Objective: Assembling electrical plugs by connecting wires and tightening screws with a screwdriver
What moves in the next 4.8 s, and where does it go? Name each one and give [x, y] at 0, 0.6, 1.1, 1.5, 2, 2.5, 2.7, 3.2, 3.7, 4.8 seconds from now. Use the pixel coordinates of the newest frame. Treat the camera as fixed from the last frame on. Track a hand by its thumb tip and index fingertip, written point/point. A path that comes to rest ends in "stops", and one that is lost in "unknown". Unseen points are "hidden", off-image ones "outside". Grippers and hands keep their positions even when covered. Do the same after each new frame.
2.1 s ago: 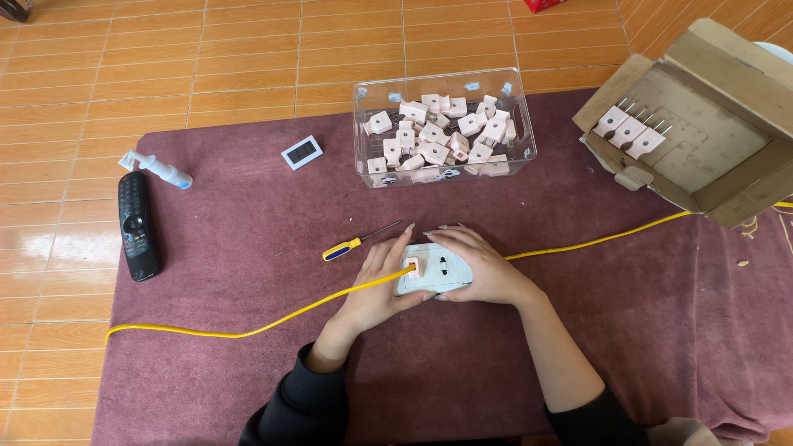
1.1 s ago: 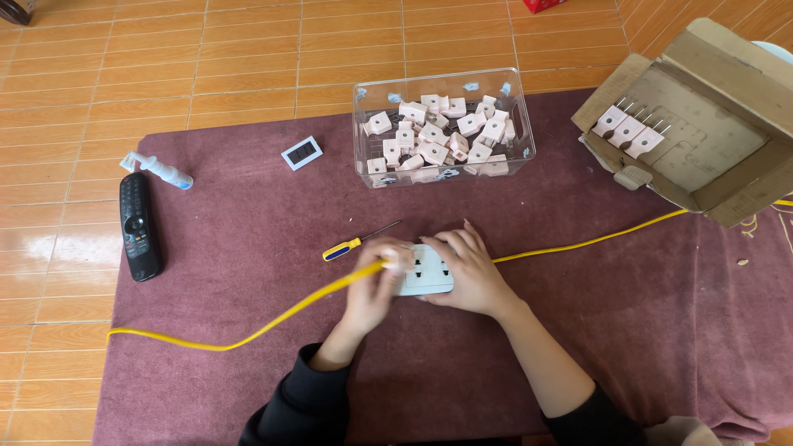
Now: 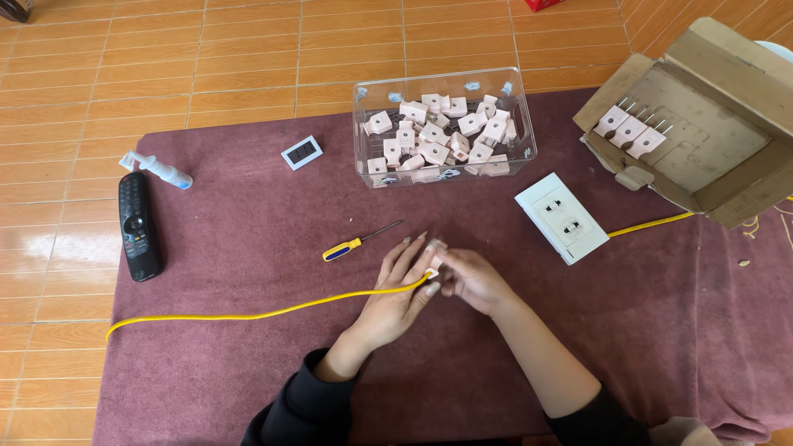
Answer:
yellow-handled screwdriver: [357, 242] [359, 243] [390, 253] [396, 256] [396, 261] [394, 254] [393, 262] [386, 266] [392, 263] [395, 255]
yellow plug cable: [270, 313] [286, 298] stops
pink plug body: [434, 265] [473, 220] [453, 233] [449, 239] [453, 237] [453, 236] [449, 237] [442, 247] [448, 240] [451, 236]
left hand: [434, 286]/[434, 244] [356, 259]/[363, 232] [387, 258]/[389, 241] [393, 262]/[396, 253] [389, 258]/[391, 239] [393, 262]/[396, 237] [381, 253]/[394, 259] [380, 250]/[386, 251] [382, 253]/[394, 262] [396, 263]/[395, 237]
right hand: [440, 247]/[432, 262] [484, 213]/[470, 208] [462, 228]/[450, 210] [453, 238]/[448, 217] [447, 253]/[453, 225] [447, 248]/[451, 225] [445, 250]/[449, 227] [440, 261]/[443, 233] [445, 254]/[448, 228] [444, 250]/[449, 227]

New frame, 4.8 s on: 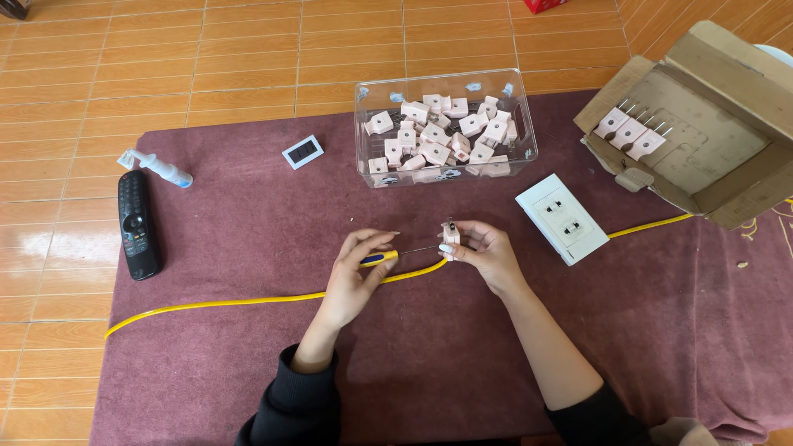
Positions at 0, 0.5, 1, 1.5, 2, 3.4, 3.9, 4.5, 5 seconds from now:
yellow-handled screwdriver: [395, 254] [395, 254] [393, 256] [392, 259] [393, 261] [395, 255] [396, 256] [398, 262] [417, 298]
yellow plug cable: [280, 299] [280, 299] [281, 299] [280, 299] [281, 299] [280, 299] [279, 299] [279, 304] [287, 319]
pink plug body: [451, 235] [452, 234] [449, 239] [449, 239] [448, 240] [450, 237] [453, 237] [458, 240] [466, 230]
left hand: [396, 262]/[395, 236] [398, 262]/[395, 239] [391, 259]/[394, 244] [386, 256]/[394, 252] [384, 255]/[393, 251] [399, 263]/[398, 243] [395, 263]/[401, 247] [404, 272]/[400, 260] [414, 300]/[409, 291]
right hand: [444, 249]/[448, 226] [445, 247]/[450, 224] [442, 255]/[447, 229] [442, 254]/[447, 228] [441, 253]/[445, 227] [443, 250]/[449, 223] [446, 249]/[454, 224] [454, 236]/[449, 223] [463, 227]/[463, 211]

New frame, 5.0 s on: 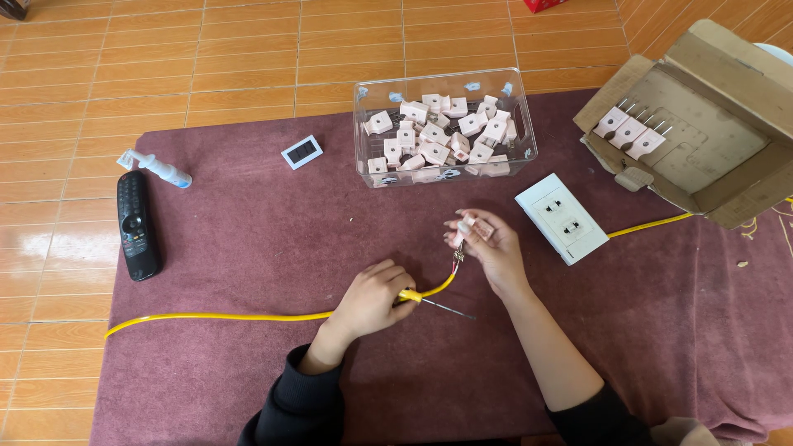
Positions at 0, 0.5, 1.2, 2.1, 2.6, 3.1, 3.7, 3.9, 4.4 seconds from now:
yellow-handled screwdriver: [418, 297] [413, 287] [416, 293] [394, 258] stops
pink plug body: [467, 229] [476, 228] [491, 223] stops
left hand: [415, 300]/[410, 291] [408, 289]/[405, 283] [411, 291]/[408, 288] [393, 264]/[397, 252] [392, 263]/[398, 252] [392, 265]/[399, 253] [395, 265]/[403, 248] [382, 256]/[394, 251] [392, 260]/[396, 250]
right hand: [464, 226]/[464, 211] [461, 232]/[471, 207] [445, 248]/[454, 222] [456, 239]/[455, 230] stops

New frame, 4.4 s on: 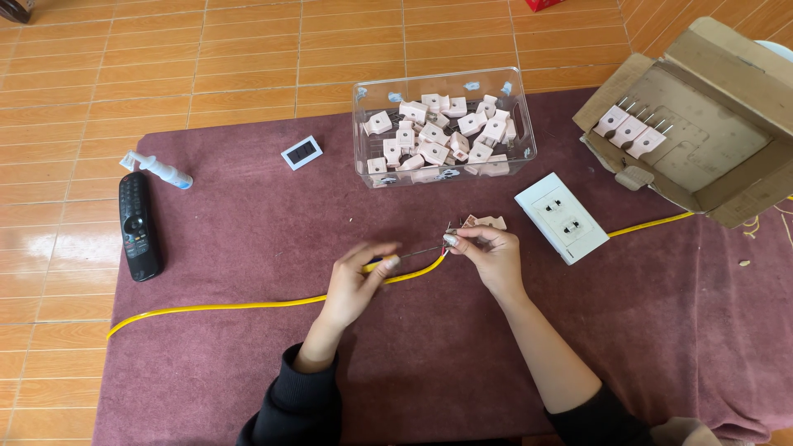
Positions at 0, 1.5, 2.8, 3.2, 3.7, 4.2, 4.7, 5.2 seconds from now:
yellow-handled screwdriver: [393, 261] [406, 296] [394, 261] [394, 258] [392, 261] [393, 260] [391, 273] [398, 286]
left hand: [391, 259]/[396, 250] [404, 289]/[403, 287] [390, 267]/[397, 257] [395, 267]/[396, 244] [387, 260]/[394, 257] [390, 262]/[392, 257] [403, 283]/[400, 267] [402, 284]/[398, 281]

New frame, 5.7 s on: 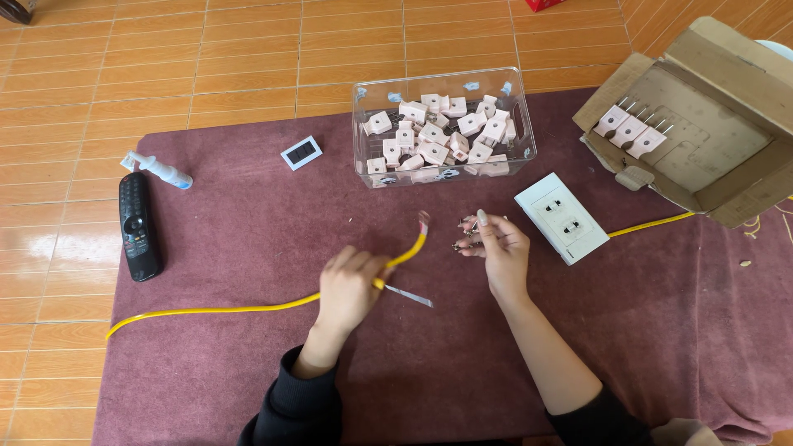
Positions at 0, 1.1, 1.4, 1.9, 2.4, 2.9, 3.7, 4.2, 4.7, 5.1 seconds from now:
yellow-handled screwdriver: [383, 285] [399, 294] [399, 294] [399, 294] [380, 286] [382, 291] [385, 284] [386, 284] [386, 282] [392, 274]
pink plug body: [492, 222] [492, 222] [482, 227] [481, 228] [430, 267] [427, 279] [424, 285] [421, 289] stops
left hand: [389, 268]/[384, 266] [409, 279]/[412, 277] [409, 280]/[411, 278] [409, 282]/[413, 280] [403, 276]/[408, 270] [405, 278]/[410, 275] [405, 277]/[404, 281] stops
right hand: [478, 216]/[468, 220] [454, 238]/[465, 213] [469, 238]/[470, 214] [461, 238]/[474, 210] [428, 264]/[422, 259] [422, 290]/[417, 279] [422, 283]/[419, 287] [420, 291]/[417, 296] stops

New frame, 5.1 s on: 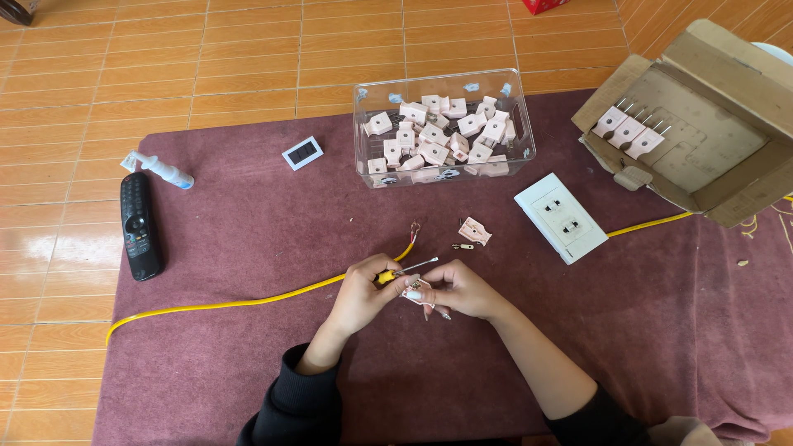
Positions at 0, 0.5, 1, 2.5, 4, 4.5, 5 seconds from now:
yellow-handled screwdriver: [393, 274] [396, 277] [403, 253] [405, 262] stops
pink plug body: [419, 292] [422, 298] [456, 239] stops
metal plug pin: [413, 282] [416, 289] [455, 227] stops
left hand: [410, 280]/[402, 282] [414, 287]/[407, 283] [398, 269]/[399, 242] [394, 264]/[404, 268] [387, 255]/[404, 281] [403, 268]/[410, 255] [397, 263]/[392, 233]
right hand: [418, 294]/[418, 300] [420, 298]/[425, 311] [453, 241]/[450, 239] [450, 237]/[456, 254] [455, 235]/[460, 252] [459, 238]/[460, 236] [456, 239]/[459, 244]

